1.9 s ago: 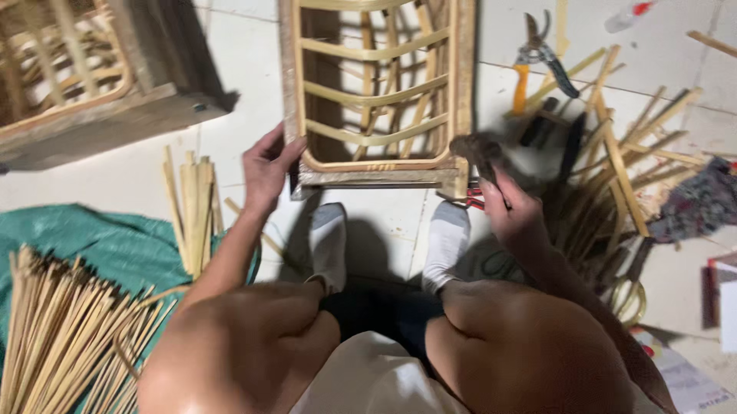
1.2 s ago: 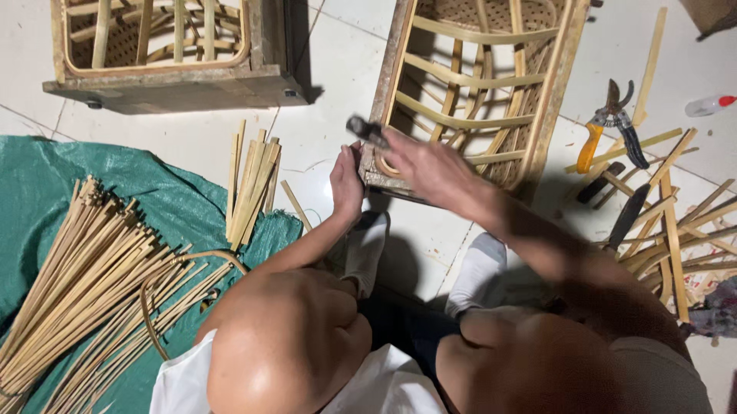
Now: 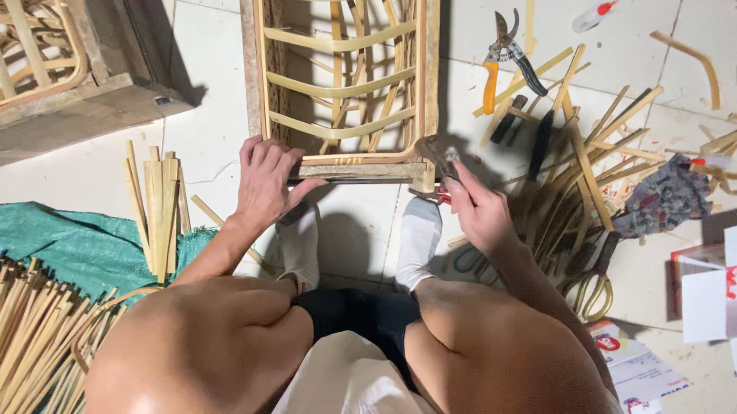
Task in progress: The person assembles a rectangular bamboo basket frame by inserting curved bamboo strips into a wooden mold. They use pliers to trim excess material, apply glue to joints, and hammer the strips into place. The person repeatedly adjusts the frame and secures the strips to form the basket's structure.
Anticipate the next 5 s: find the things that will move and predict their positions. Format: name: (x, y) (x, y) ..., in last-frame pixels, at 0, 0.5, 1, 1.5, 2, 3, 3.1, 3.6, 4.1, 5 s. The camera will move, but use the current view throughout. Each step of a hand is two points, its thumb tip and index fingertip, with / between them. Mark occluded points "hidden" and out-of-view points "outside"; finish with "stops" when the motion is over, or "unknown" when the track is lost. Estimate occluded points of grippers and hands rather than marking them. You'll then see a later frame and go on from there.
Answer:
wooden mold with bamboo basket: (342, 58) (343, 57) (343, 57) (329, 55) (334, 46) (330, 56) (337, 67) (331, 74) (306, 70) (235, 47)
ball-peen hammer: (449, 167) (444, 170) (501, 155) (478, 147) (468, 162) stops
red-handled pliers: (440, 197) (440, 197) (440, 197) (440, 197) (453, 200) (420, 142) (404, 155) (383, 161) (358, 163) (188, 138)
left hand: (322, 182)/(299, 152) (323, 182)/(297, 151) (314, 180)/(292, 146) (387, 191)/(394, 157) (383, 185)/(400, 154) (319, 180)/(316, 202) (320, 183)/(315, 202) (327, 187)/(305, 205) (318, 185)/(297, 206) (204, 152)/(203, 185)
right hand: (456, 187)/(457, 163) (453, 195)/(454, 168) (490, 166)/(495, 156) (468, 148)/(477, 145) (459, 209)/(469, 182) (476, 169)/(442, 148) (460, 171)/(421, 153) (436, 158)/(432, 147) (406, 153)/(376, 143) (233, 160)/(262, 159)

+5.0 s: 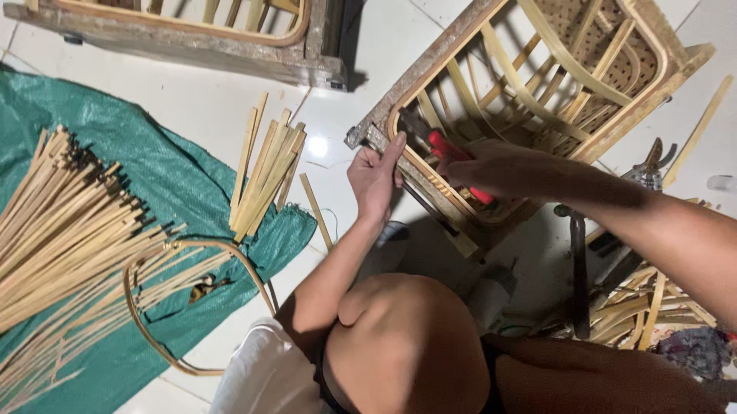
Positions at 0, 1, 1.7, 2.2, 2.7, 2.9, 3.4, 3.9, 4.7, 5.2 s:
wooden mold with bamboo basket: (530, 80) (523, 89) (518, 101) (526, 112) (541, 130) (539, 135) (531, 128) (524, 100) (533, 96) (566, 111)
ball-peen hammer: (578, 247) (578, 247) (578, 247) (578, 247) (578, 247) (578, 247) (621, 261) (437, 145) (430, 105) (486, 40)
red-handled pliers: (440, 145) (426, 134) (430, 133) (486, 189) (551, 274) (549, 258) stops
left hand: (398, 138)/(377, 166) (394, 132)/(377, 161) (393, 132)/(383, 163) (389, 142)/(380, 168) (395, 159)/(385, 181) (394, 158)/(383, 183) (394, 160)/(380, 186) (397, 165)/(378, 182) (391, 163)/(374, 178) (400, 160)/(380, 156)
right hand: (447, 175)/(462, 183) (436, 174)/(462, 194) (430, 173)/(444, 188) (487, 225)/(488, 229) (528, 288)/(541, 288) (563, 275)/(577, 272) (609, 274)/(603, 280) (456, 170)/(443, 135) (444, 125)/(435, 106) (509, 75)/(495, 67)

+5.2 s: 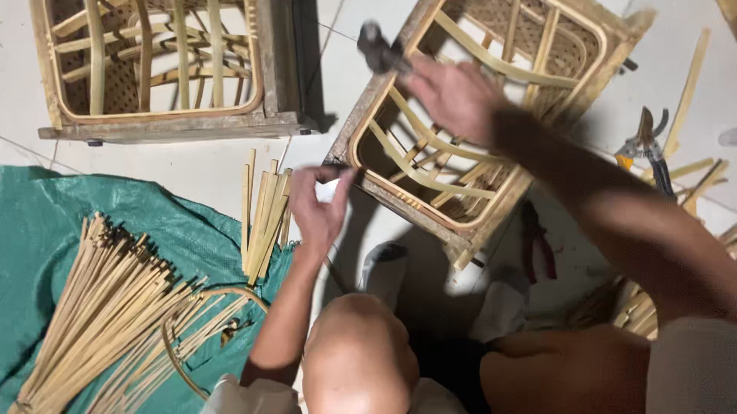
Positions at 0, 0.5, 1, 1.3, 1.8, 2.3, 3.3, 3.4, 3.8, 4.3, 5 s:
wooden mold with bamboo basket: (481, 106) (508, 116) (521, 119) (530, 109) (529, 111) (575, 117) (481, 183) (481, 183) (481, 183) (481, 183) (583, 159)
ball-peen hammer: (397, 62) outside outside outside (698, 9) (670, 104) (567, 258) stops
left hand: (351, 177)/(334, 177) (392, 181)/(372, 154) (398, 178)/(374, 142) (413, 195)/(408, 186) (426, 232)/(403, 205) (423, 226)/(411, 190) (246, 206)/(244, 201) (244, 213)/(235, 207) (282, 275)/(262, 260) (306, 378)/(313, 369) (398, 226)/(403, 178)
right hand: (421, 86)/(414, 82) outside outside outside (676, 25)/(652, 31) (637, 125)/(633, 103) (602, 207)/(602, 202) (636, 186)/(626, 181) (613, 230)/(600, 217) (439, 288)/(431, 301) (613, 213)/(586, 222)

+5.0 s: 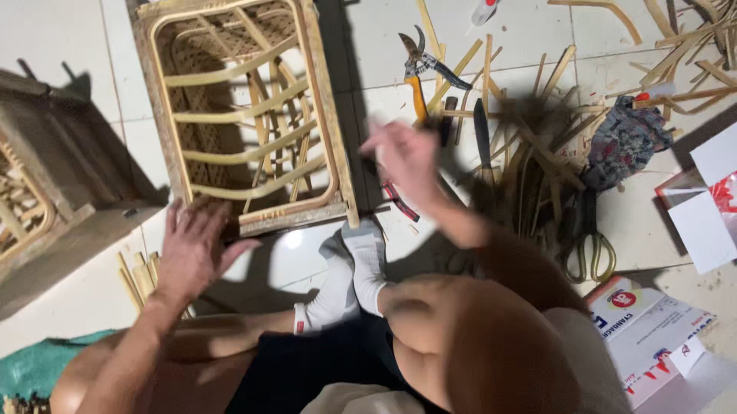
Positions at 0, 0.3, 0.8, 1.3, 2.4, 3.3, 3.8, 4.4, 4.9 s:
wooden mold with bamboo basket: (244, 115) (249, 101) (259, 99) (198, 136) (206, 155) (205, 157) (210, 158) (203, 154) (214, 150)
glue bottle with red nozzle: (484, 12) (484, 12) hidden hidden (234, 50) (232, 49) (252, 43) (265, 36) (293, 24)
left hand: (250, 246)/(224, 206) (267, 257)/(242, 231) (277, 251)/(249, 240) (286, 258)/(262, 243) (185, 121)/(161, 120) (193, 129)/(160, 122) stops
right hand: (381, 130)/(375, 149) (479, 34)/(506, 20) unknown

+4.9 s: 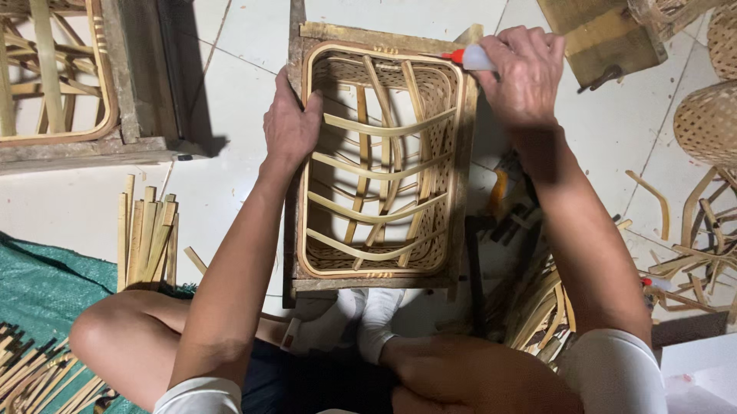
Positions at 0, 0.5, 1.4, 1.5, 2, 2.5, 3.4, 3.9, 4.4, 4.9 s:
wooden mold with bamboo basket: (382, 161) (382, 161) (371, 164) (370, 162) (377, 159) (375, 162) (378, 157) (382, 162) (381, 165) (391, 185)
glue bottle with red nozzle: (474, 58) (490, 59) (477, 140) (478, 139) (483, 176) (479, 198) (474, 244) (473, 276) (475, 314) (492, 294)
left hand: (316, 96)/(287, 65) (317, 94)/(288, 61) (314, 101)/(278, 67) (311, 101)/(279, 67) (312, 100)/(281, 67) (316, 97)/(283, 63) (314, 94)/(288, 62) (315, 92)/(293, 74) (306, 87)/(297, 95) (321, 235)/(296, 203)
right hand: (481, 69)/(487, 45) (501, 67)/(501, 52) (479, 133)/(470, 146) (479, 133)/(469, 146) (487, 174)/(476, 182) (481, 197)/(472, 200) (476, 242)/(470, 252) (476, 273)/(471, 285) (476, 314)/(466, 313) (497, 307)/(501, 281)

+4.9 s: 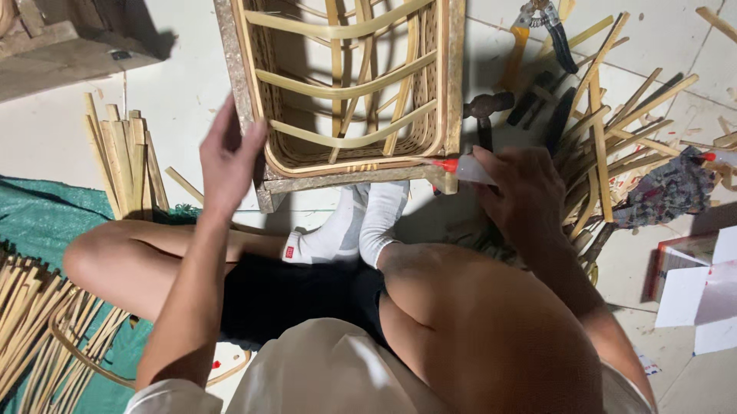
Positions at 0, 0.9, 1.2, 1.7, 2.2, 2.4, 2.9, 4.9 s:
glue bottle with red nozzle: (470, 169) (407, 166) (400, 168) (375, 173) (353, 175) (350, 177) (276, 98) hidden
left hand: (265, 122)/(234, 90) (298, 191)/(235, 139) (300, 192)/(238, 140) (299, 192)/(238, 142) (297, 192)/(238, 141) (298, 192)/(237, 141) (282, 182)/(236, 145) (278, 186)/(236, 155)
right hand: (477, 185)/(478, 150) (413, 185)/(408, 153) (412, 185)/(401, 159) (390, 190)/(375, 162) (364, 193)/(350, 160) (363, 194)/(351, 161) (281, 99)/(262, 83) unknown

